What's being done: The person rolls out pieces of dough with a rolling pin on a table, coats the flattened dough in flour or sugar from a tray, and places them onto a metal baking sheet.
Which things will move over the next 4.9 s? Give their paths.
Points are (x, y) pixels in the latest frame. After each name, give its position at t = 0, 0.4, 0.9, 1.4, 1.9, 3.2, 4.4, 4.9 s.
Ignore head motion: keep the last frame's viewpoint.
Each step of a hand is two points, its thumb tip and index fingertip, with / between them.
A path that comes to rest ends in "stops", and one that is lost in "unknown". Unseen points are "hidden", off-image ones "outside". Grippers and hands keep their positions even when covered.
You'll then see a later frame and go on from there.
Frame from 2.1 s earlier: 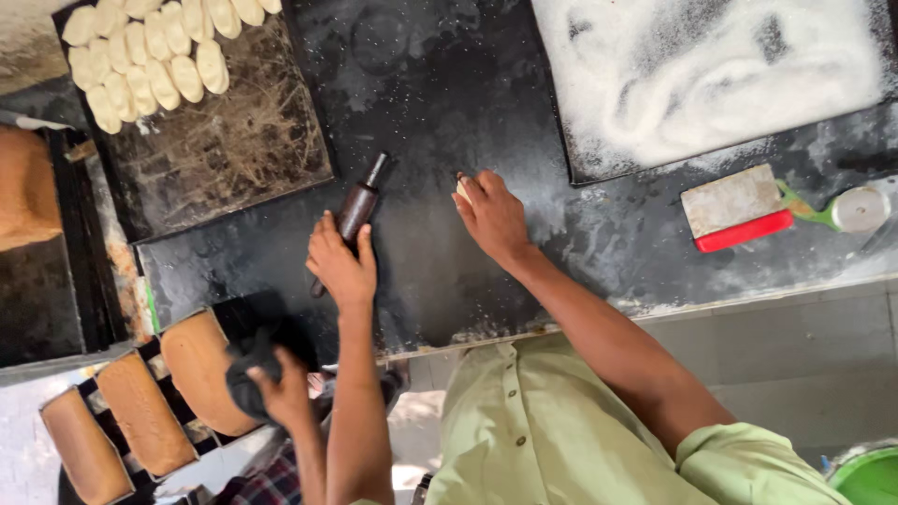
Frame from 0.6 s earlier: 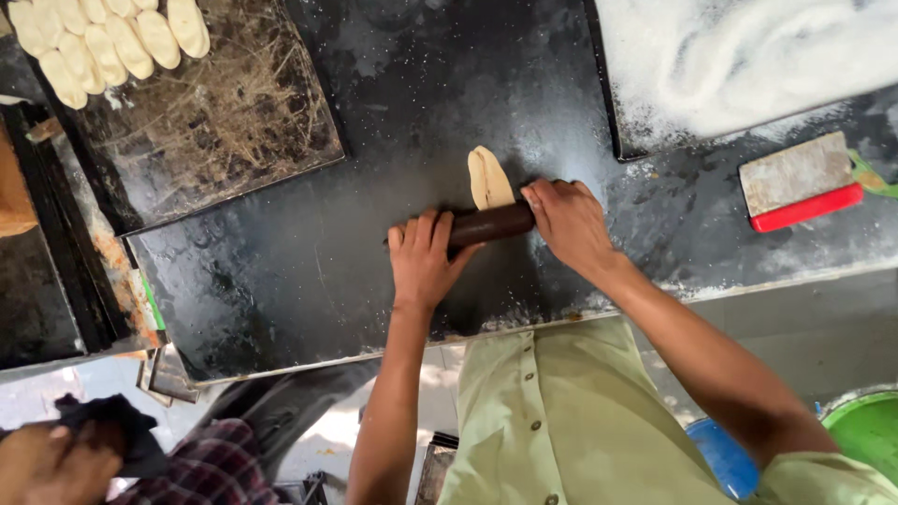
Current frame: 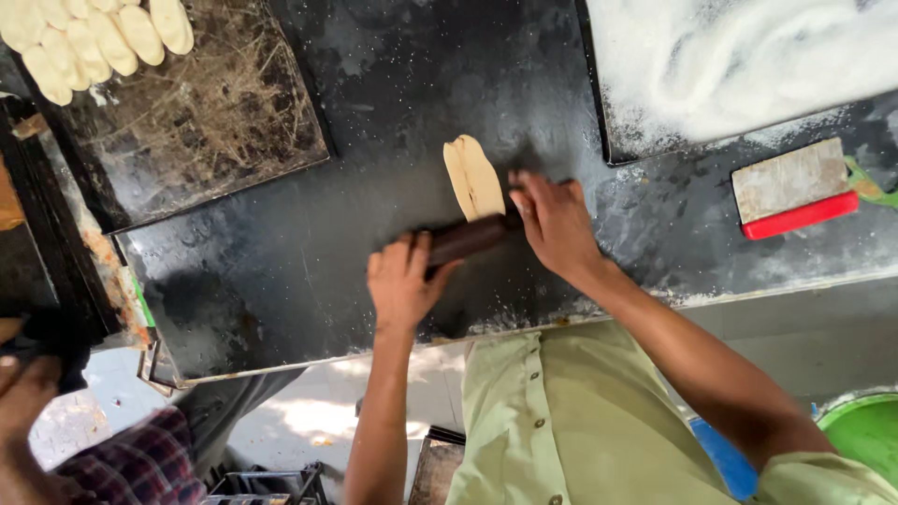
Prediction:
dark wooden rolling pin: (463, 241) (369, 204) (366, 200) (453, 192) (451, 164) (377, 218) (406, 106) (369, 221)
oval piece of dough with a crease: (474, 181) (477, 187) (472, 182) (472, 183) (472, 183) (474, 171) (458, 164) (477, 176)
left hand: (460, 262)/(429, 228) (382, 220)/(341, 219) (379, 217)/(338, 218) (449, 216)/(413, 188) (428, 176)/(391, 148) (387, 231)/(347, 231) (381, 137)/(358, 130) (376, 240)/(339, 233)
right hand: (513, 186)/(515, 176) (473, 149)/(458, 144) (449, 138)/(443, 138) (464, 136)/(474, 134) (485, 87)/(487, 93) (446, 105)/(455, 87) (477, 107)/(483, 108) (458, 109)/(465, 89)

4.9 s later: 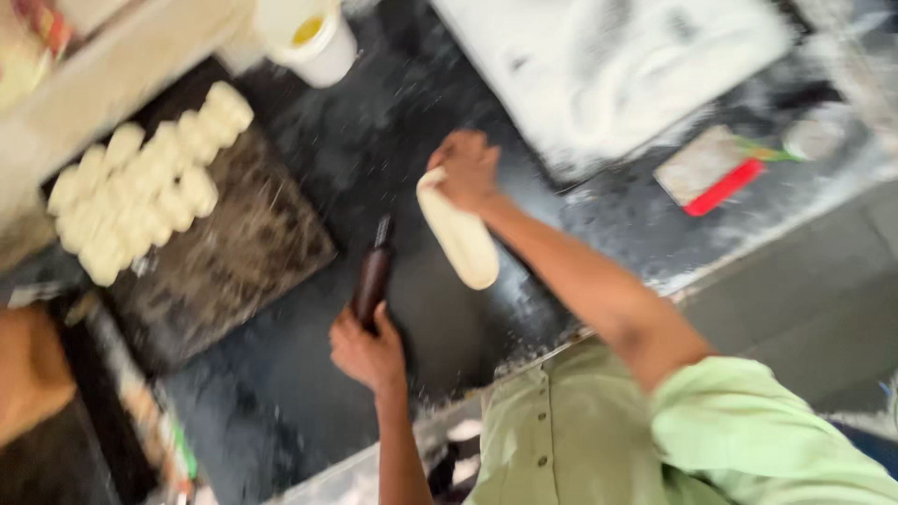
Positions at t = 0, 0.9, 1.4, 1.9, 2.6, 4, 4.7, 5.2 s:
dark wooden rolling pin: (372, 285) (429, 222) (429, 222) (429, 222) (429, 222) (429, 222) (429, 222) (406, 234)
oval piece of dough with a crease: (457, 230) outside (892, 12) (834, 26) outside outside hidden hidden
left hand: (381, 301)/(348, 302) (628, 170)/(624, 139) (878, 58)/outside (812, 76)/(819, 16) outside outside outside (423, 246)/(375, 245)
right hand: (428, 180)/(430, 164) (786, 61)/(783, 50) (883, 61)/outside (849, 45)/(821, 23) outside unknown

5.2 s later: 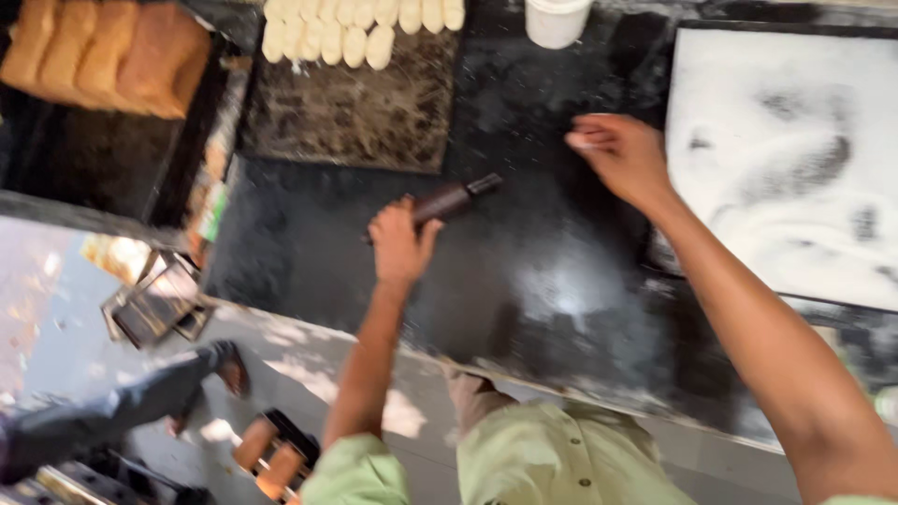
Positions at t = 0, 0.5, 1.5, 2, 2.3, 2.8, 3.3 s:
dark wooden rolling pin: (436, 206) (473, 178) (476, 193) (466, 189) (482, 181) (584, 182) (553, 245)
oval piece of dough: (379, 46) (389, 7) (569, 202) (550, 183) (568, 187) (614, 180) (614, 180)
left hand: (442, 225)/(411, 196) (468, 219)/(450, 187) (466, 215)/(446, 185) (457, 213)/(441, 183) (477, 204)/(459, 175) (562, 192)/(542, 165) (526, 264)/(520, 231)
right hand: (576, 141)/(583, 126) (386, 29)/(405, 17) (544, 218)/(577, 197) (509, 250)/(566, 197) (518, 246)/(560, 200) (617, 151)/(622, 158) (597, 235)/(599, 226)

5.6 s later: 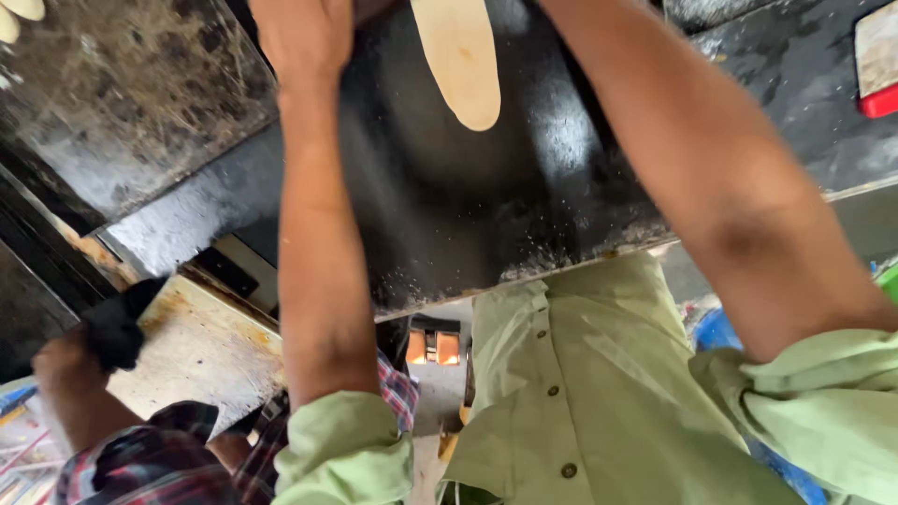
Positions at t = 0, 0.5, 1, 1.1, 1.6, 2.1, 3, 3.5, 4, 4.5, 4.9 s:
dark wooden rolling pin: (368, 7) (485, 177) (457, 57) (459, 131) (333, 137) (366, 131) (366, 131) (366, 131) (366, 131) hidden hidden
oval piece of dough: (456, 45) (456, 45) (456, 45) (456, 45) (528, 82) outside outside outside hidden hidden hidden
left hand: outside (466, 197)/(437, 162) (402, 69)/(370, 45) (448, 147)/(403, 97) (352, 161)/(302, 160) (562, 41)/outside outside outside outside unknown

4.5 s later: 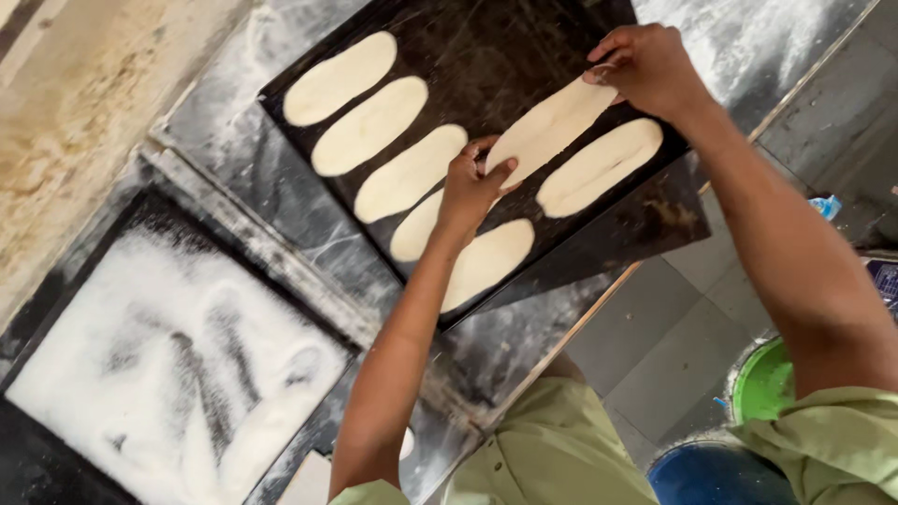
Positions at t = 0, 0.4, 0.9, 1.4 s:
oval piece of dough: (550, 129) (554, 130) (438, 113) (438, 113)
left hand: (512, 161)/(502, 142) (475, 172)/(460, 153) (409, 148)/(348, 141) outside
right hand: (584, 75)/(588, 61) (591, 91)/(590, 76) (450, 139)/(451, 137) (672, 12)/outside

